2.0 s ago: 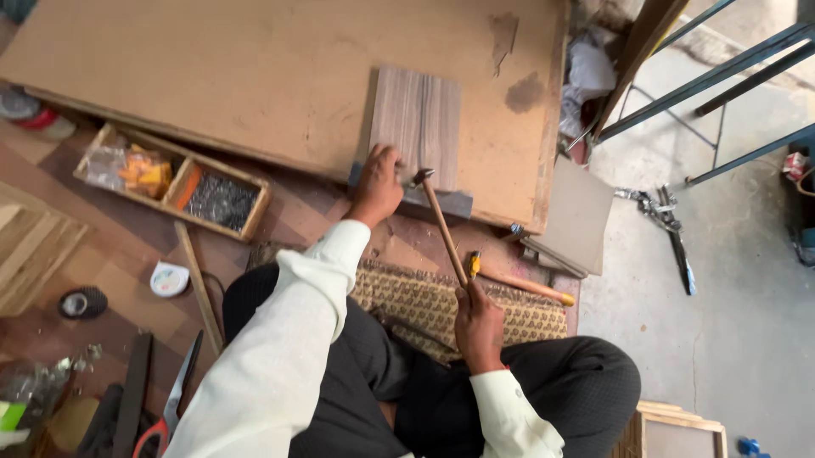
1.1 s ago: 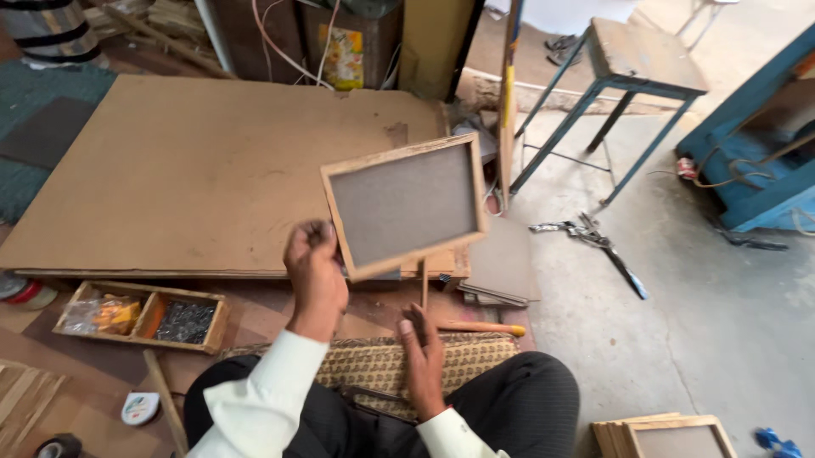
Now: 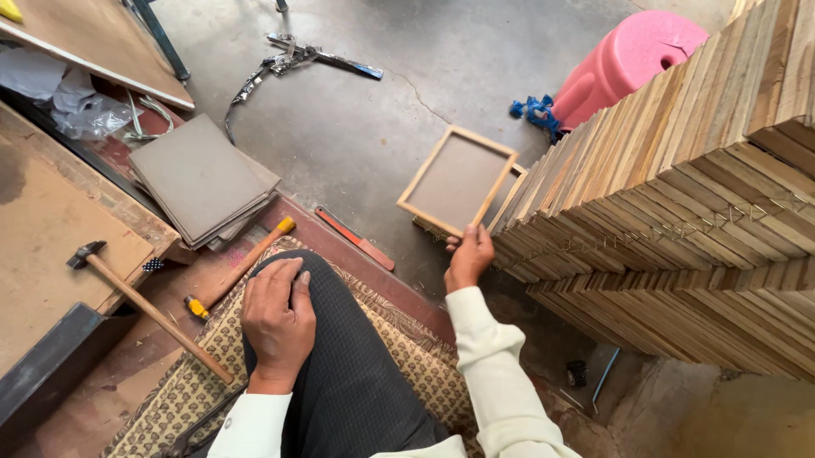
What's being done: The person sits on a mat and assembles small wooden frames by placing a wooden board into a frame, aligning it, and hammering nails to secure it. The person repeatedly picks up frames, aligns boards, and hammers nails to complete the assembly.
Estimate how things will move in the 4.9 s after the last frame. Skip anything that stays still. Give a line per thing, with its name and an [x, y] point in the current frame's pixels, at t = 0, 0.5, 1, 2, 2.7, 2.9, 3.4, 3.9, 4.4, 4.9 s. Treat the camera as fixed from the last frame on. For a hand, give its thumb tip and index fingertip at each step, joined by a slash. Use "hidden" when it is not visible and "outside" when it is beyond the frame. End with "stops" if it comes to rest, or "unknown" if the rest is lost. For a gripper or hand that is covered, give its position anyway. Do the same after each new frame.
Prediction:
wooden frame with grey backing board: [457, 181] [474, 188] [477, 189] hidden hidden hidden hidden hidden hidden hidden
left hand: [302, 274]/[298, 261] [303, 281]/[298, 268] [307, 281]/[303, 266] outside outside outside [76, 360]/[67, 353] [34, 369]/[41, 371] outside outside
right hand: [474, 223]/[473, 216] [437, 245]/[448, 230] [466, 237]/[465, 226] [148, 246]/[157, 232] [163, 208]/[175, 196] [191, 176]/[205, 158] [242, 188]/[284, 175] [255, 180]/[274, 176] [247, 186]/[275, 184] [249, 178]/[262, 177]

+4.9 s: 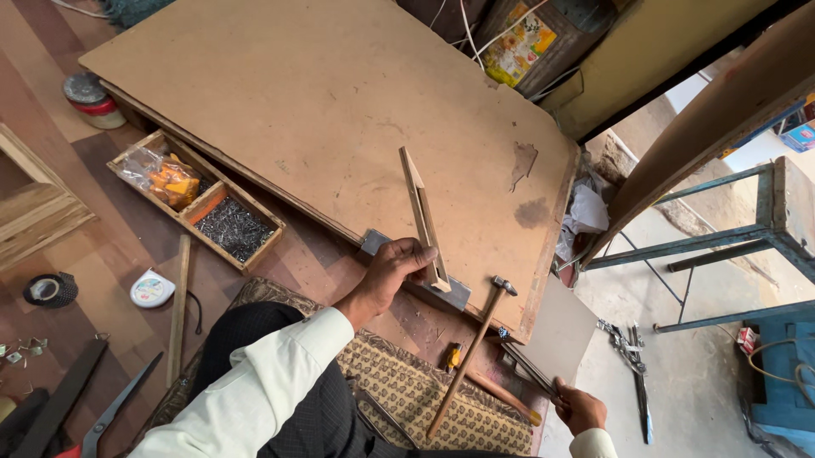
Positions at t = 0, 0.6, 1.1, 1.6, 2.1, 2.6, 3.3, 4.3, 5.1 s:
empty wooden frame: [423, 219] [430, 251] [427, 250] [427, 249] [435, 251] [441, 247] hidden hidden hidden
wood-grain board with grey back: [558, 333] [557, 335] [559, 339] [561, 339] [596, 330] [564, 276] [437, 247] [428, 239] [427, 238]
left hand: [433, 250]/[430, 262] [424, 306]/[409, 307] [397, 274]/[409, 278] [403, 285]/[410, 279] [400, 274]/[405, 277] [435, 279]/[428, 255] [377, 273]/[387, 243] [362, 247]/[370, 239] [363, 246]/[366, 240]
right hand: [556, 373]/[558, 383] [554, 377]/[557, 387] [541, 379]/[556, 389] [563, 387]/[562, 392] [615, 389]/[609, 384] [590, 355]/[585, 350] [499, 302]/[505, 289] [464, 301]/[469, 292] [460, 299]/[462, 295]

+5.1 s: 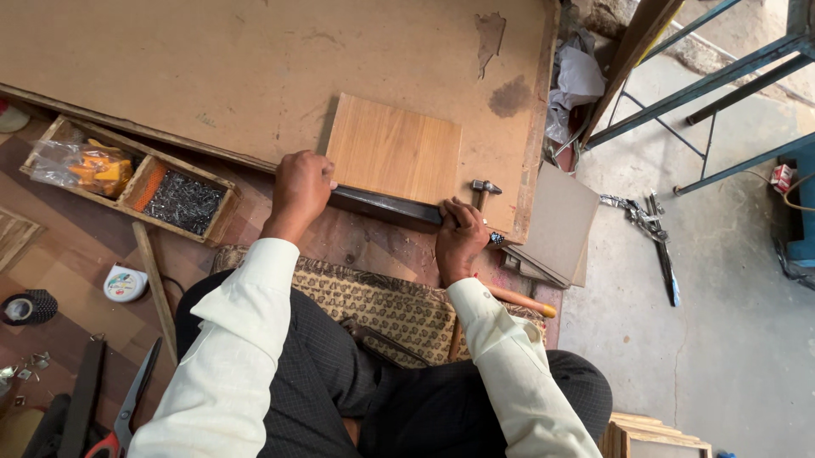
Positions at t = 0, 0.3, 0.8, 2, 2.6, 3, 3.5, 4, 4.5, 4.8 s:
wooden-handled hammer: [474, 248] [474, 248] [474, 248] [474, 248] [474, 248] [468, 257] [449, 254] [452, 258] [458, 242] [458, 246]
left hand: [330, 177]/[330, 170] [325, 174]/[324, 165] [205, 173]/[203, 172] [310, 171]/[309, 171] [412, 197]/[421, 194] [419, 197]/[421, 196] [419, 196]/[424, 199] [418, 198]/[420, 199] [413, 191]/[413, 192] [416, 190]/[415, 190]
right hand: [447, 207]/[448, 201] [440, 207]/[440, 199] [437, 205]/[437, 200] [437, 206]/[439, 203] [446, 217]/[455, 209] [462, 286]/[442, 283] [441, 317]/[450, 301] [445, 320]/[451, 305] [455, 321]/[464, 302] [454, 317]/[464, 300]

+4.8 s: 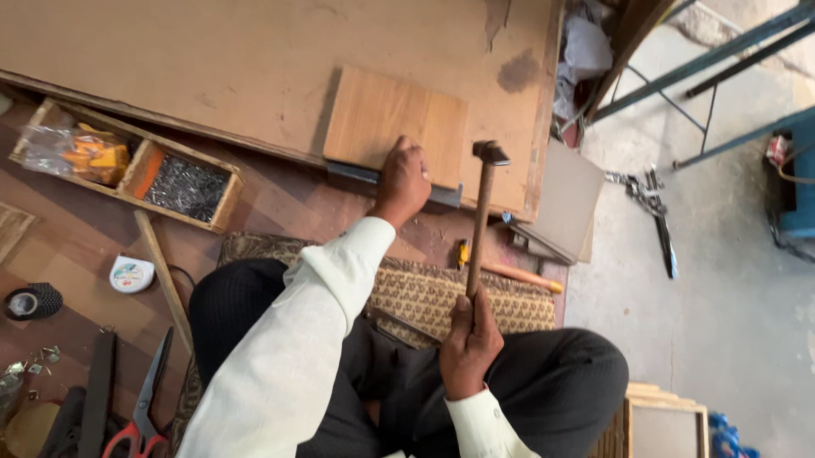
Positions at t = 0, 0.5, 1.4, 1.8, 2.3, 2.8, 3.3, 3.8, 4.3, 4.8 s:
wooden-handled hammer: [480, 225] [455, 237] [452, 229] [407, 220] stops
wood-grain board with grey back: [396, 127] [396, 120] [409, 129] stops
left hand: [423, 169]/[422, 169] [419, 165]/[421, 167] [340, 162]/[346, 161] [339, 161]/[347, 160] [229, 153]/[236, 152] [205, 188]/[206, 190] [191, 166]/[192, 165] [191, 169]/[197, 164] [367, 152]/[371, 152] [367, 158]/[369, 155]
right hand: [465, 295]/[475, 278] [452, 289]/[451, 280] [447, 282]/[452, 274] [416, 273]/[420, 262] stops

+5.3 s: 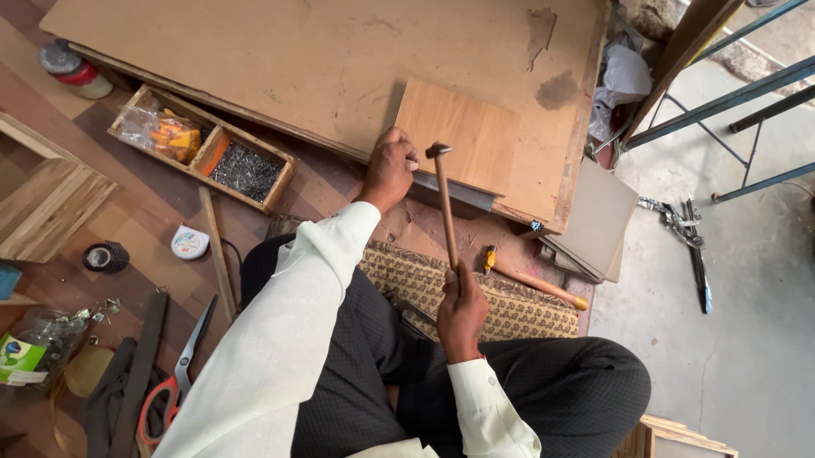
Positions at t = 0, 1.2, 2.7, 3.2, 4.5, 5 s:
wooden-handled hammer: [448, 216] [451, 209] [518, 236] [519, 242] stops
wood-grain board with grey back: [455, 136] [455, 136] [456, 137] [456, 136] [441, 180] [438, 146]
left hand: [407, 163]/[413, 161] [394, 161]/[408, 152] [387, 162]/[402, 153] [400, 145]/[393, 142] [394, 120]/[392, 105] [377, 142]/[368, 136]
right hand: [453, 273]/[457, 259] [454, 268]/[459, 254] [508, 256]/[492, 255] [497, 193]/[515, 180] [485, 236]/[479, 210] [493, 197]/[501, 187]

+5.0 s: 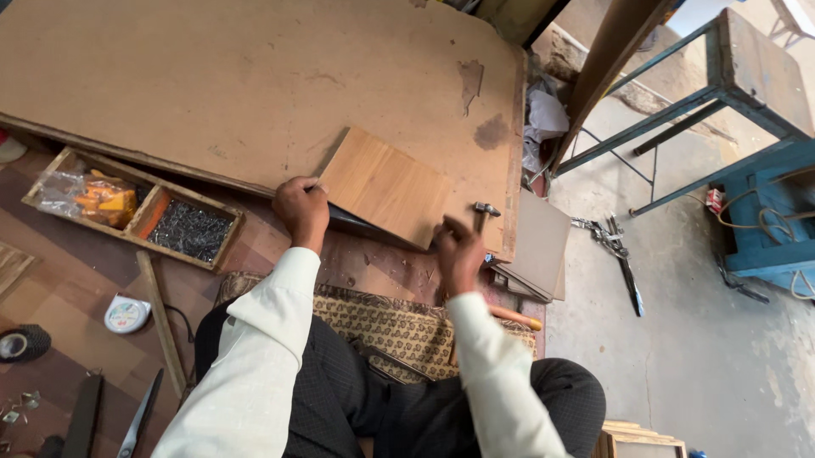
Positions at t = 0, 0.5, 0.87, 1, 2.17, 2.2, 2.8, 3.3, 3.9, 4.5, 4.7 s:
wooden-handled hammer: [470, 270] [470, 270] [470, 270] [470, 270] [470, 270] [470, 270] [470, 270] [470, 270] [468, 274] [446, 277] [444, 277]
left hand: [324, 187]/[315, 182] [326, 193]/[321, 190] [325, 193]/[322, 191] [328, 194]/[323, 191] [200, 235]/[207, 228] [200, 233]/[207, 229] [262, 200]/[266, 192] [418, 216]/[418, 213] [413, 220]/[416, 220] stops
right hand: [441, 232]/[447, 221] [436, 234]/[435, 222] [428, 231]/[433, 221] [428, 232]/[432, 221] [426, 252]/[426, 220] [426, 252]/[426, 219] [426, 253]/[427, 219] [432, 255]/[426, 221] [459, 287]/[448, 283] [441, 328]/[448, 317] [442, 330]/[446, 318]

